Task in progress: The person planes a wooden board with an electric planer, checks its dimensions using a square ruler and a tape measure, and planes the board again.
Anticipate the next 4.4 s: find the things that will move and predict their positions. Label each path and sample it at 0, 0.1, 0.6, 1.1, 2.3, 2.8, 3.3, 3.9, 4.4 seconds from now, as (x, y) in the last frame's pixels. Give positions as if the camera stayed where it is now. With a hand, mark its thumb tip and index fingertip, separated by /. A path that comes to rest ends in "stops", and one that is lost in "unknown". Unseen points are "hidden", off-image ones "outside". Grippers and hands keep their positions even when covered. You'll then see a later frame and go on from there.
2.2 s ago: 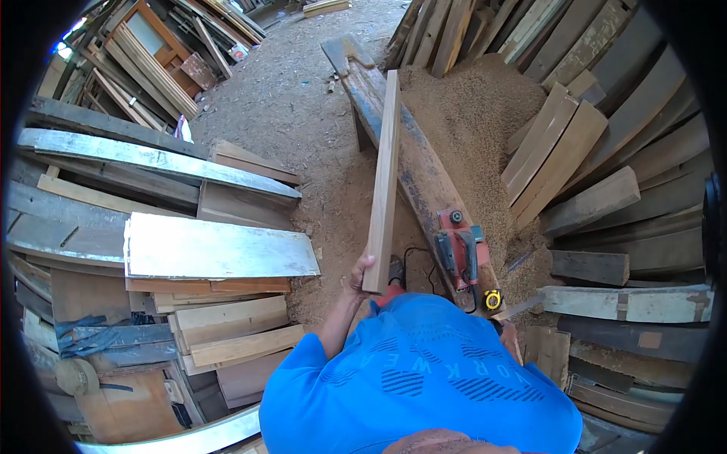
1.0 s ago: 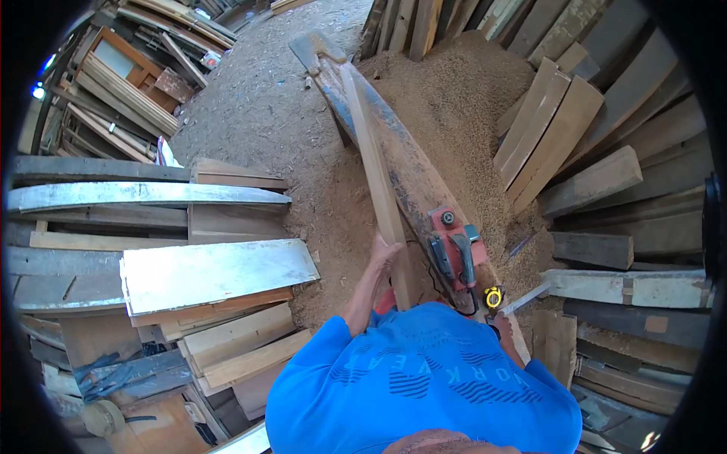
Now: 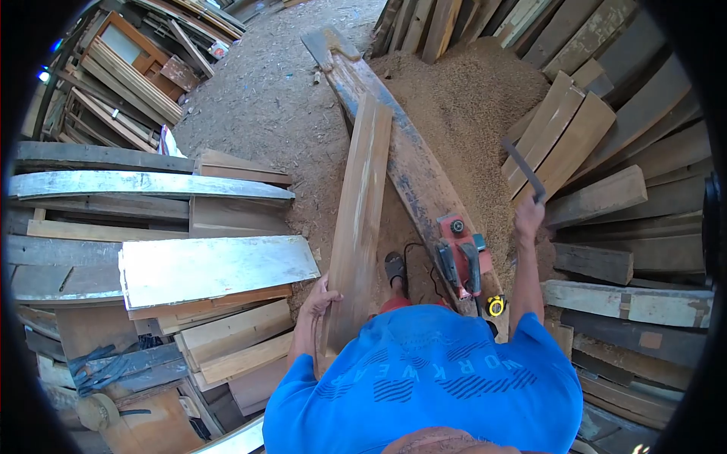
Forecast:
long wooden board: (359, 216) (357, 214) (366, 202) (364, 162) (341, 109) (330, 72) (310, 67) (308, 92) (313, 94)
metal square ruler: (526, 170) (485, 141) (349, 195) (412, 148) (367, 110) (284, 123) (230, 138) (345, 71) (350, 77)
left hand: (340, 297)/(342, 269) (336, 302)/(336, 272) (306, 297)/(308, 269) (273, 130)/(268, 124) (335, 142)/(374, 134) (344, 119)/(375, 107) (236, 171)/(237, 162) (312, 110)/(312, 108) (317, 118)/(319, 115)
right hand: (526, 196)/(523, 198) (486, 170)/(487, 170) (382, 197)/(378, 187) (415, 174)/(433, 168) (378, 120)/(383, 129) (337, 109)/(361, 65) (317, 97)/(330, 51) (321, 159)/(344, 104) (325, 170)/(349, 115)

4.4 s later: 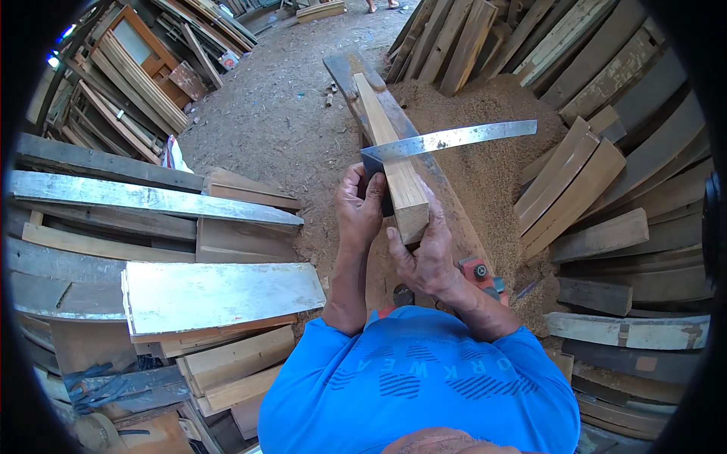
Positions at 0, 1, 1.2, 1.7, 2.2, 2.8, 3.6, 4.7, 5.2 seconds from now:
long wooden board: (390, 153) (404, 165) (399, 150) (414, 168) (424, 170) (422, 168) (425, 174) (409, 157) (407, 149)
metal square ruler: (432, 142) (451, 201) (441, 195) (514, 234) (525, 314) (523, 345) (533, 338) stops
red electric planer: (484, 284) (484, 284) (484, 284) (484, 284) (484, 284) (484, 284) (486, 300) (460, 264) (446, 237)
left hand: (382, 174)/(380, 168) (422, 208)/(420, 205) (418, 207)/(416, 205) (464, 270)/(464, 246) (442, 266)/(442, 235) (441, 278)/(440, 246) (445, 340)/(442, 337) (439, 256)/(431, 235) (435, 254)/(431, 242)
right hand: (392, 234)/(427, 183) (440, 275)/(449, 261) (432, 250)/(443, 235) (507, 248)/(497, 248) (513, 332)/(513, 340) (508, 354)/(510, 358) (483, 312)/(483, 302) (470, 268)/(464, 280) (452, 244)/(450, 252)

